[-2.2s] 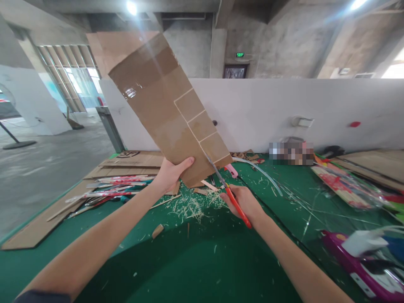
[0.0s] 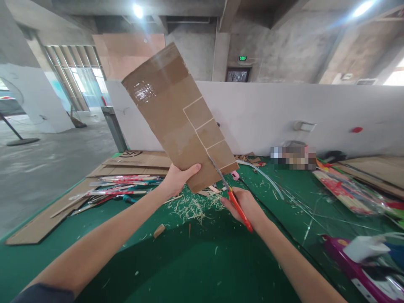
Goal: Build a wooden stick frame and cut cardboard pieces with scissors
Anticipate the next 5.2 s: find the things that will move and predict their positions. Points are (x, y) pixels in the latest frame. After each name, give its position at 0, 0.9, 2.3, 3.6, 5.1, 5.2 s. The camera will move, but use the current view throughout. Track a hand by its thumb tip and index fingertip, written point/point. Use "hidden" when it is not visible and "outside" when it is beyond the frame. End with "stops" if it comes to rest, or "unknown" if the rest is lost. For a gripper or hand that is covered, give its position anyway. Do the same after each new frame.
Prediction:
brown cardboard sheet with marked squares: (180, 116) (182, 117) (183, 120) (189, 126) (185, 120) (177, 117)
left hand: (199, 166)/(194, 152) (201, 169)/(195, 155) (201, 170)/(198, 158) (193, 161)/(192, 156) (185, 149)/(184, 147) (177, 143)/(175, 141)

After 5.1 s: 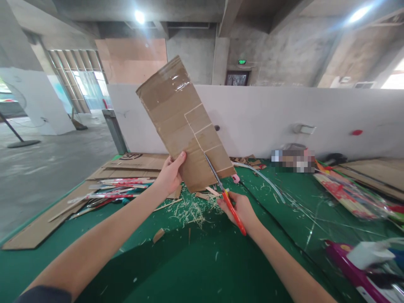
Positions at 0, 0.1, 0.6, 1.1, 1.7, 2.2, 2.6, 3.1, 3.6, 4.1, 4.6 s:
brown cardboard sheet with marked squares: (185, 124) (177, 120) (189, 140) (205, 176) (197, 155) (200, 150) (195, 134) (193, 112) (204, 111) (208, 113) (213, 102)
red and yellow handled scissors: (225, 194) (224, 195) (238, 192) (233, 191) (232, 191) (231, 191) (230, 193) (224, 200) (214, 202) stops
left hand: (185, 153)/(184, 150) (177, 146)/(175, 144) (175, 146)/(176, 140) (193, 171)/(199, 165) (180, 158)/(186, 145) (178, 151)/(182, 145) (168, 145)/(171, 137) (163, 135)/(164, 124) (166, 135)/(168, 123) (168, 136)/(170, 122) (166, 134)/(168, 120)
right hand: (218, 203)/(225, 206) (218, 205)/(225, 208) (229, 195)/(226, 204) (222, 195)/(220, 200) (222, 198)/(224, 200) (222, 197)/(223, 200) (222, 202)/(227, 206) (220, 213)/(230, 211) (208, 213)/(216, 207) (207, 218)/(220, 210) (209, 216)/(217, 203)

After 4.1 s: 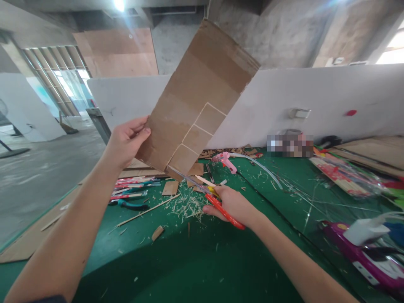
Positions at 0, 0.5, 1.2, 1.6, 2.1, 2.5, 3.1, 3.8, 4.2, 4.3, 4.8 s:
brown cardboard sheet with marked squares: (196, 101) (199, 88) (200, 90) (204, 95) (208, 105) (205, 107) (206, 106) (209, 108) (211, 107) (211, 107) (207, 108)
red and yellow handled scissors: (209, 194) (210, 193) (211, 194) (211, 194) (213, 195) (215, 194) stops
left hand: (154, 130)/(155, 115) (151, 128)/(152, 112) (153, 129)/(153, 112) (156, 131)/(157, 115) (163, 135)/(166, 121) (162, 135)/(165, 121) (163, 135)/(164, 123) stops
right hand: (204, 211)/(217, 202) (206, 209)/(214, 195) (207, 206)/(213, 193) (206, 206)/(213, 195) (209, 203)/(220, 198) (210, 201)/(224, 202) (210, 202)/(226, 202) stops

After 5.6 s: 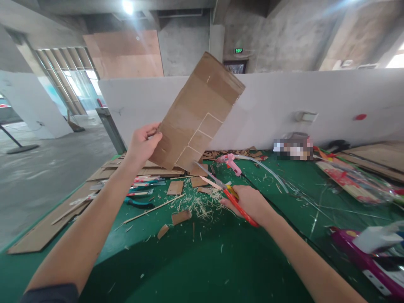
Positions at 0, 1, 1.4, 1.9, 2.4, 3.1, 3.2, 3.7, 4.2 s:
brown cardboard sheet with marked squares: (196, 113) (210, 118) (207, 120) (208, 122) (209, 123) (208, 125) (210, 124) (215, 129) (215, 127)
left hand: (164, 134)/(167, 125) (171, 138)/(176, 128) (168, 138)/(173, 128) (169, 138)/(172, 128) (172, 138)/(174, 130) (172, 139)/(176, 130) (172, 139)/(176, 130) (177, 142)/(181, 133) (176, 141)/(180, 132)
right hand: (221, 201)/(236, 202) (227, 199)/(236, 202) (226, 200)/(228, 205) (223, 201)/(233, 206) (227, 198)/(241, 205) stops

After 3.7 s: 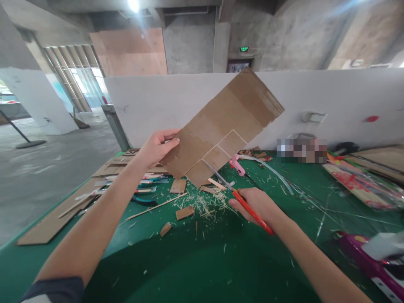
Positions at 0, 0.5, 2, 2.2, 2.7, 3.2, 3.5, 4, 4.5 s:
brown cardboard sheet with marked squares: (222, 128) (222, 125) (206, 128) (207, 128) (207, 129) (208, 130) (207, 131) (209, 132) (212, 131)
red and yellow handled scissors: (235, 193) (236, 191) (242, 183) (238, 187) (238, 188) (239, 187) (239, 186) (241, 187) (243, 187)
left hand: (182, 140)/(186, 131) (182, 139)/(186, 130) (171, 137)/(175, 129) (172, 139)/(176, 130) (171, 139)/(175, 130) (172, 139)/(175, 131) (172, 139)/(176, 131) (174, 140)/(179, 130) (175, 140)/(180, 131)
right hand: (230, 199)/(243, 206) (230, 197)/(246, 207) (236, 191)/(242, 201) (234, 195)/(242, 203) (234, 197)/(238, 203) (234, 197)/(237, 202) (234, 196)/(239, 203) (235, 196)/(245, 202) (236, 195)/(251, 203)

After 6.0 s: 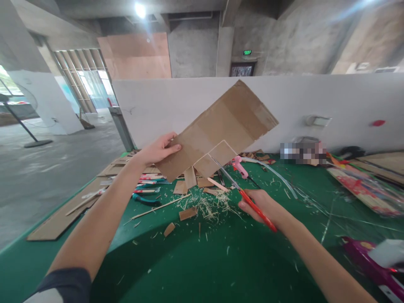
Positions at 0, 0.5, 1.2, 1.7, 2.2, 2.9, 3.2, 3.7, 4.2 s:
brown cardboard sheet with marked squares: (217, 131) (213, 134) (212, 135) (213, 133) (207, 129) (210, 132) (215, 135) stops
left hand: (182, 146)/(182, 145) (183, 146)/(183, 145) (181, 146)/(182, 143) (179, 145)/(180, 141) (178, 142)/(179, 137) (180, 144)/(181, 142) (183, 146)/(183, 144) stops
right hand: (239, 204)/(247, 207) (237, 201)/(249, 207) (235, 204)/(242, 209) (237, 203)/(238, 206) (236, 202)/(235, 203) (236, 203)/(233, 203) (235, 202)/(233, 203) (232, 199)/(238, 206) (230, 198)/(243, 207)

